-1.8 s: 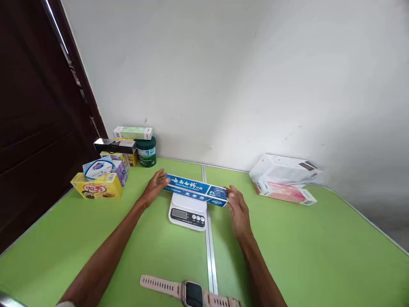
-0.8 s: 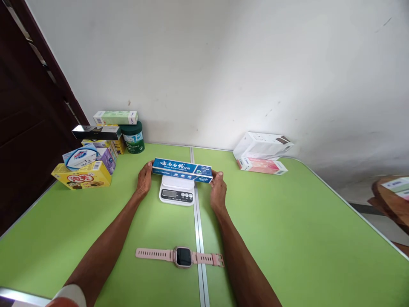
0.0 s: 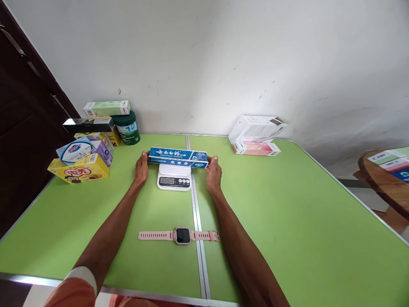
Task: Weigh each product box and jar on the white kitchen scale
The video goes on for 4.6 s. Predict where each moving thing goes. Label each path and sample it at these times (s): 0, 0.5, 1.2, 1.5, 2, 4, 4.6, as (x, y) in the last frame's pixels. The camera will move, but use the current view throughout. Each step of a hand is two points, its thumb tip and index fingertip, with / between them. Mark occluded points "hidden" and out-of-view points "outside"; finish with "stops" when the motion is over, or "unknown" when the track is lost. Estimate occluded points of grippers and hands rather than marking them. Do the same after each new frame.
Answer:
blue toothpaste box: (178, 158) (178, 158) (175, 156) (175, 155) (245, 143) (261, 143) (261, 143)
white and blue soap box: (77, 151) (77, 151) (77, 151) (77, 151) hidden (82, 150) (171, 160)
left hand: (143, 150)/(154, 152) (144, 150)/(154, 152) (162, 157)/(153, 146) (163, 156)/(154, 145) (236, 149)/(223, 137) (85, 160)/(71, 150) (169, 168)/(163, 152)
right hand: (217, 156)/(199, 156) (216, 156)/(199, 157) (207, 156)/(203, 152) (208, 154)/(201, 153) (296, 142)/(273, 146) unknown

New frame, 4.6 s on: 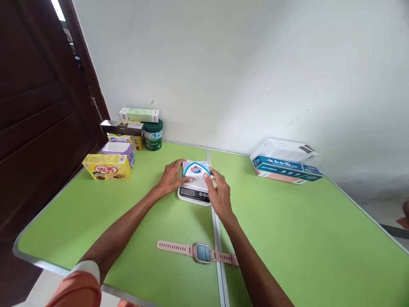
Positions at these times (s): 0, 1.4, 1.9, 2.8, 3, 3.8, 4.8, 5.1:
white and blue soap box: (196, 171) (199, 173) (199, 173) (199, 172) (198, 172) (281, 160) (287, 160) (287, 160)
left hand: (191, 179)/(187, 161) (175, 165)/(174, 162) (178, 167)/(176, 164) (191, 181)/(189, 166) (192, 177)/(188, 162) (271, 166)/(275, 151) (190, 184)/(188, 170) (104, 163)/(80, 155)
right hand: (205, 173)/(205, 167) (226, 179)/(216, 180) (222, 180)/(216, 180) (197, 181)/(198, 163) (197, 180)/(197, 164) (280, 167)/(280, 153) (235, 181)/(230, 170) (148, 178)/(143, 169)

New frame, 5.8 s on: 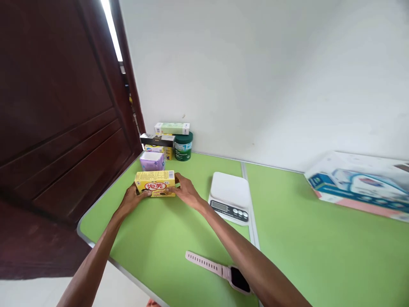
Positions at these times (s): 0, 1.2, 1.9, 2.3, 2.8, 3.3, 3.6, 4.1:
yellow snack box: (155, 184) (244, 179) (244, 179) (244, 179) (244, 179) (243, 175) (266, 176) (403, 225)
left hand: (153, 192)/(148, 182) (199, 171)/(203, 171) (204, 174)/(205, 172) (205, 175)/(205, 174) (207, 176)/(204, 171) (226, 180)/(217, 166) (245, 179)/(233, 168) (342, 215)/(343, 203)

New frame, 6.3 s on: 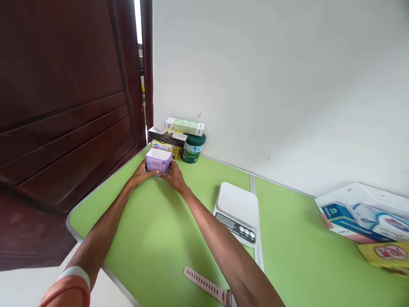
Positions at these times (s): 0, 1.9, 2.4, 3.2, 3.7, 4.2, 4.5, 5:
purple and white pack: (158, 162) (239, 190) (239, 190) (238, 189) (240, 186) (331, 230) outside outside
left hand: (162, 172)/(155, 160) (219, 186)/(216, 177) unknown
right hand: (155, 174)/(162, 161) (281, 215)/(263, 200) unknown

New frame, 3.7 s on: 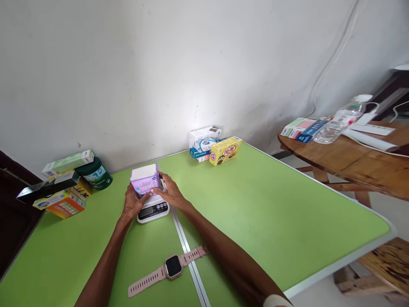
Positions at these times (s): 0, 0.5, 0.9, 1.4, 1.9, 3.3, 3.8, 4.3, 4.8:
purple and white pack: (146, 181) (188, 170) (241, 173) (240, 158) stops
long black and white box: (48, 187) (48, 187) (48, 187) (48, 187) (48, 187) (58, 190) (123, 186) (150, 190) (148, 190)
left hand: (153, 191)/(141, 183) (191, 182)/(179, 167) (234, 185)/(227, 169) (233, 172)/(230, 163) (233, 198)/(228, 184) (31, 187)/(39, 190) (102, 187)/(106, 185) (130, 191)/(132, 186) (123, 196)/(131, 189)
right hand: (149, 191)/(154, 172) (193, 178)/(194, 164) (243, 179)/(244, 170) (243, 166)/(244, 166) (239, 175)/(244, 173) (62, 191)/(75, 180) (134, 188)/(141, 170) (160, 191)/(163, 178) (172, 181)/(168, 182)

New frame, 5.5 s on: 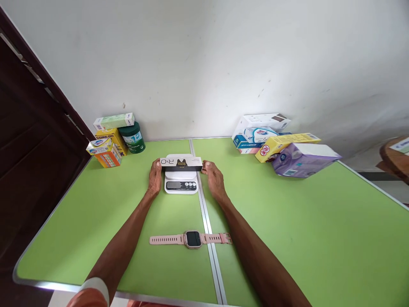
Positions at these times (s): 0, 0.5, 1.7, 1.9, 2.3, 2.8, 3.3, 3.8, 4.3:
long black and white box: (181, 164) (181, 164) (189, 155) (229, 161) (262, 174) (294, 182) (304, 182) stops
right hand: (208, 162)/(199, 164) (204, 163)/(199, 161) (216, 161)/(209, 153) (264, 165)/(254, 157) (305, 182)/(298, 175) (333, 182)/(339, 180) (290, 188)/(314, 183) (167, 169)/(167, 163) (111, 161)/(115, 149)

